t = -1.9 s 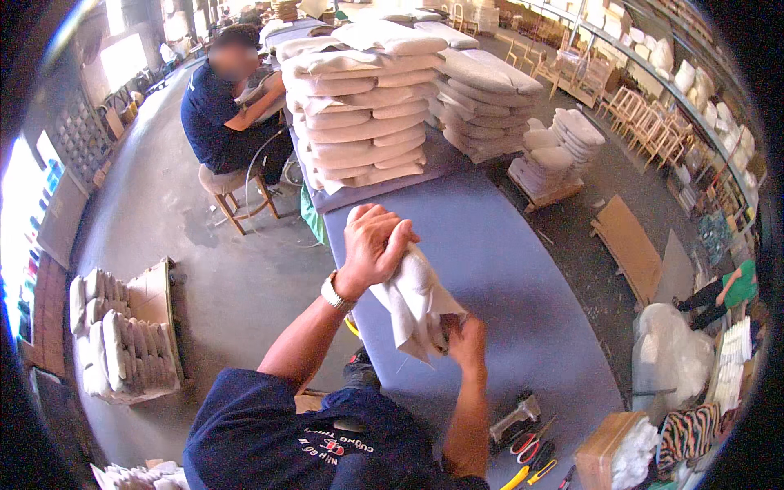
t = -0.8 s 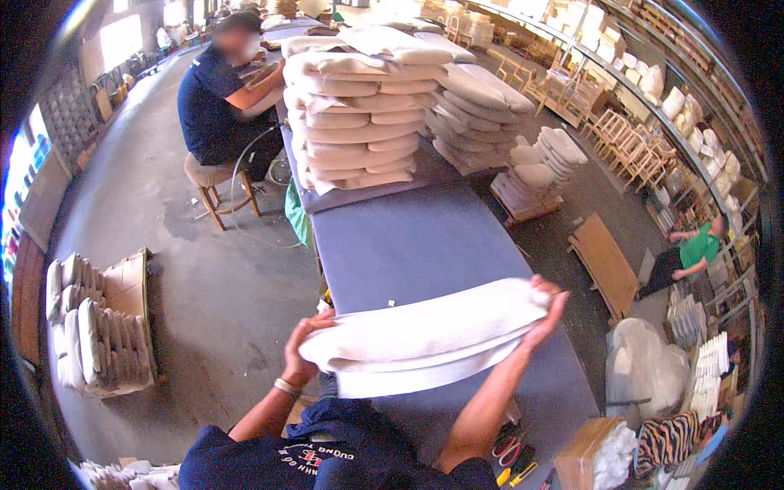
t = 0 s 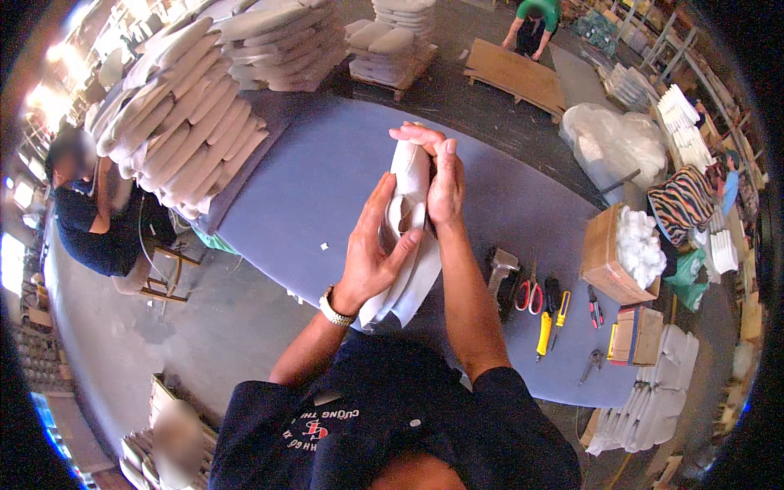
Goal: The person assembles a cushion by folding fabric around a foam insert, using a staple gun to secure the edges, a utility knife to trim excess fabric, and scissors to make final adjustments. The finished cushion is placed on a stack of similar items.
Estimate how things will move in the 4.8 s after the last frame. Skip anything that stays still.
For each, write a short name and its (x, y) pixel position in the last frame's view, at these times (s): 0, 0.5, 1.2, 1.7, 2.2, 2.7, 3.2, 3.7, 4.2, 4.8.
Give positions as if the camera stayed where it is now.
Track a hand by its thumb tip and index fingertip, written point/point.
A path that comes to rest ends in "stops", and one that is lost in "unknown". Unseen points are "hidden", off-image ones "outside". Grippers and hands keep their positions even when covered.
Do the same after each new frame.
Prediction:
light grey fabric-covered cushion: (408, 227) (392, 220) (402, 241) (364, 223) (356, 247) (366, 255) (348, 244) (338, 243) (366, 225) (423, 216)
left hand: (416, 232)/(391, 181) (395, 248)/(388, 211) (404, 226)/(409, 169) (352, 212)/(347, 180) (368, 221)/(367, 194) (382, 223)/(377, 186) (341, 220)/(333, 204) (322, 212)/(307, 225) (342, 240)/(324, 196) (414, 263)/(385, 200)
right hand: (454, 142)/(401, 133) (417, 149)/(382, 143) (420, 143)/(429, 117) (373, 223)/(388, 202) (373, 216)/(381, 205) (388, 197)/(388, 199) (345, 202)/(353, 209) (331, 198)/(342, 211) (428, 169)/(422, 188) (494, 169)/(470, 165)

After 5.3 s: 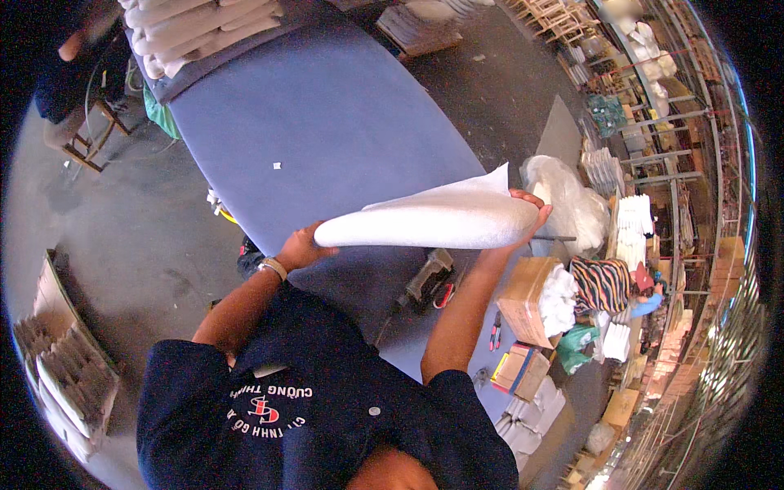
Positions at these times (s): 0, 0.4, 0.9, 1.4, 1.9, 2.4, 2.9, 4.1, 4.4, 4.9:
light grey fabric-covered cushion: (431, 219) (424, 213) (375, 231) (344, 176) (363, 191) (363, 203) (360, 194) (355, 189) (376, 187) (378, 177)
left hand: (338, 252)/(329, 224) (328, 235)/(324, 218) (315, 237)/(312, 240) (377, 144)/(371, 108) (403, 141)/(404, 143) (419, 147)/(421, 151) (414, 138)/(414, 144) (402, 143)/(400, 151) (424, 134)/(427, 150) (434, 146)/(429, 160)
right hand: (551, 213)/(526, 199) (552, 242)/(534, 221) (456, 161)/(457, 164) (395, 139)/(396, 143) (420, 158)/(430, 150) (437, 147)/(435, 154) (431, 146)/(429, 151) (421, 152)/(412, 152) (433, 161)/(427, 161) (436, 155)/(426, 157)

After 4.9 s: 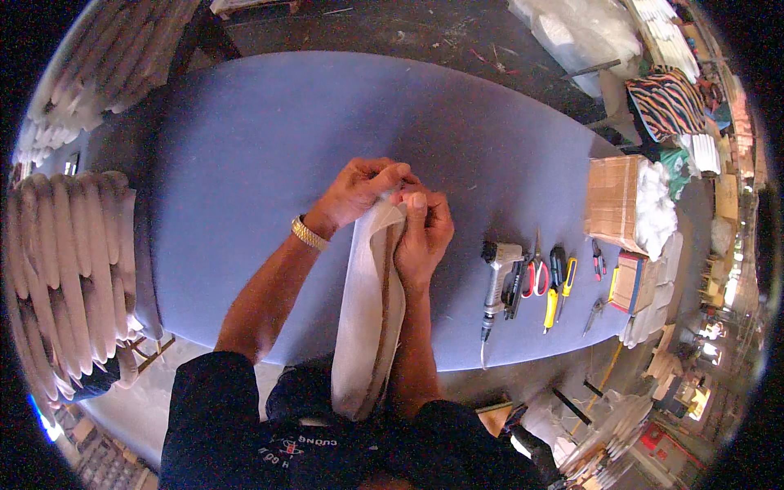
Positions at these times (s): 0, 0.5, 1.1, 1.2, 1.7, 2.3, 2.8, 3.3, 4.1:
light grey fabric-covered cushion: (371, 300) (376, 307) (395, 304) (397, 304) (403, 297) (395, 302) (389, 295) (383, 283) (390, 281)
silver pneumatic staple gun: (502, 276) (502, 276) (502, 276) (506, 271) (524, 254) (481, 252) (474, 249) (473, 240) (477, 233)
left hand: (405, 171)/(414, 186) (417, 194)/(418, 167) (427, 209)/(419, 160) (430, 212)/(422, 160) (434, 224)/(421, 163) (434, 234)/(422, 164) (435, 234)/(419, 164) (417, 216)/(426, 172) (443, 172)/(423, 199)
right hand: (418, 194)/(407, 199) (421, 224)/(411, 229) (494, 271)/(507, 263) (494, 278)/(517, 265) (504, 261)/(523, 220) (479, 269)/(465, 206) (476, 271)/(455, 209) (466, 257)/(449, 198) (467, 241)/(446, 189)

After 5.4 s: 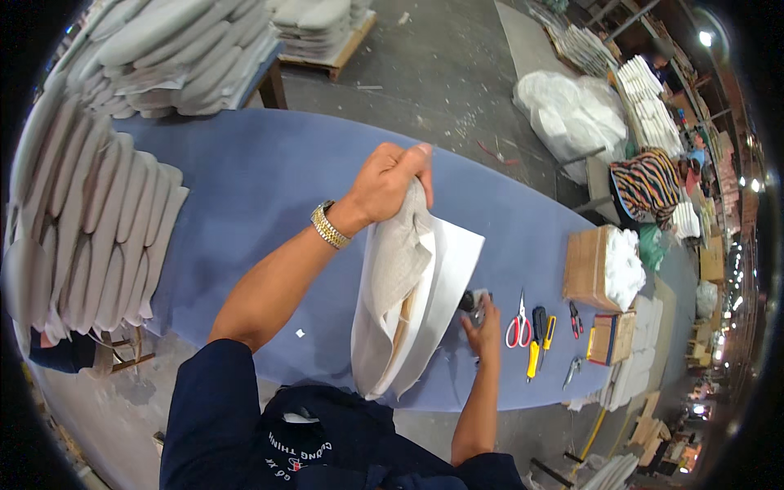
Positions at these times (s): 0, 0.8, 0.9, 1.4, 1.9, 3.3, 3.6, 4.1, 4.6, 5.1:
light grey fabric-covered cushion: (407, 279) (402, 370) (384, 366) (380, 402) (398, 425) (277, 369) (278, 388) (361, 333) (367, 353) (369, 356)
silver pneumatic staple gun: (475, 312) (462, 326) stops
left hand: (426, 149)/(423, 201) (427, 392)/(384, 323) (409, 388)/(348, 317) (376, 418)/(346, 382) (403, 435)/(368, 406) (245, 478)/(271, 463) (230, 461)/(237, 451) (325, 405)/(322, 389) (352, 401)/(326, 388) (354, 403)/(328, 390)
right hand: (465, 316)/(482, 298) (447, 220)/(367, 243) (431, 231)/(353, 250) (399, 312)/(352, 293) (553, 365)/(444, 301) (348, 329)/(347, 323) (337, 317)/(342, 307) (414, 228)/(415, 221) (387, 360)/(381, 341) (360, 405)/(357, 400)

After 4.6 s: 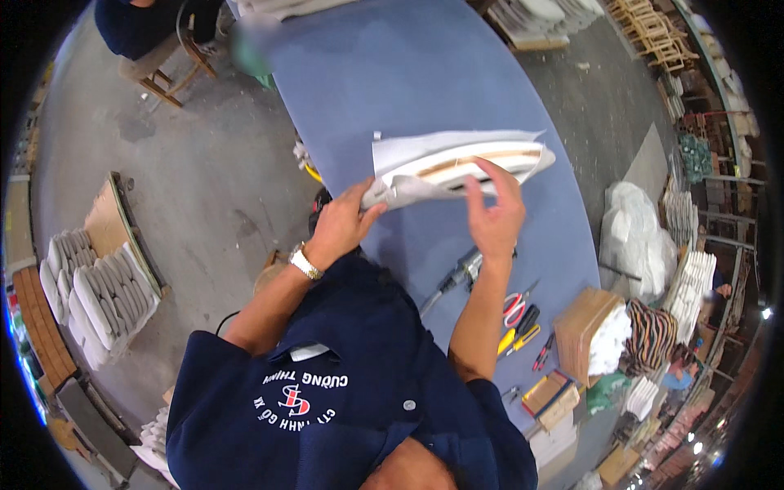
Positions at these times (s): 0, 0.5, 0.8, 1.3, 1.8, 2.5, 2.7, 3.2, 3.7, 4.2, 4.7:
light grey fabric-covered cushion: (456, 167) (453, 171) (455, 178) (473, 184) (474, 179) (485, 171) (501, 164) (505, 169) (503, 164) (484, 145) (518, 175)
red and white handled scissors: (516, 305) (516, 305) (516, 305) (516, 305) (516, 305) (516, 305) (516, 305) (518, 301) (549, 255) (547, 169) (566, 199)
left hand: (384, 207)/(371, 179) (380, 213)/(371, 182) (379, 215)/(373, 181) (394, 196)/(397, 159) (390, 194)/(390, 160) (484, 75)/(498, 47) (508, 109)/(527, 60) (494, 121)/(536, 85) (476, 137)/(527, 98) (451, 119)/(494, 94) (521, 149)/(529, 145)
right hand: (471, 181)/(484, 161) (396, 208)/(400, 201) (393, 220)/(398, 216) (414, 208)/(420, 203) (412, 202)/(420, 201) (492, 247)/(497, 241) (505, 301)/(518, 303) (510, 299)/(521, 298) (492, 250)/(513, 220) (513, 143)/(526, 140) (536, 177)/(540, 178)

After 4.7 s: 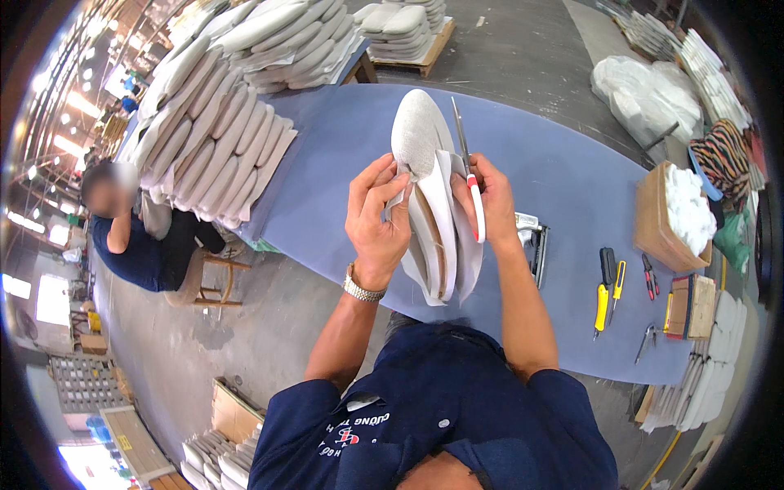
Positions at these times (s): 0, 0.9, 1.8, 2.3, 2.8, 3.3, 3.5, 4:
light grey fabric-covered cushion: (431, 196) (437, 188) (448, 191) (441, 190) (438, 190) (432, 190) (433, 189) (439, 190)
red and white handled scissors: (469, 175) (455, 238) (468, 240) (461, 243) (459, 243) (460, 239) (463, 236) (463, 230)
left hand: (406, 184)/(402, 178) (408, 181)/(422, 166) (424, 194)/(434, 183) (415, 192)/(415, 183) (409, 194)/(407, 187) (409, 198)/(409, 193) (410, 196)/(409, 193) (418, 194)/(417, 187)
right hand: (455, 178)/(460, 173) (435, 249)/(446, 242) (442, 247)/(456, 244) (434, 250)/(450, 248) (435, 260)/(443, 248) (443, 259)/(445, 242) (446, 256)/(450, 243) (439, 241)/(459, 239)

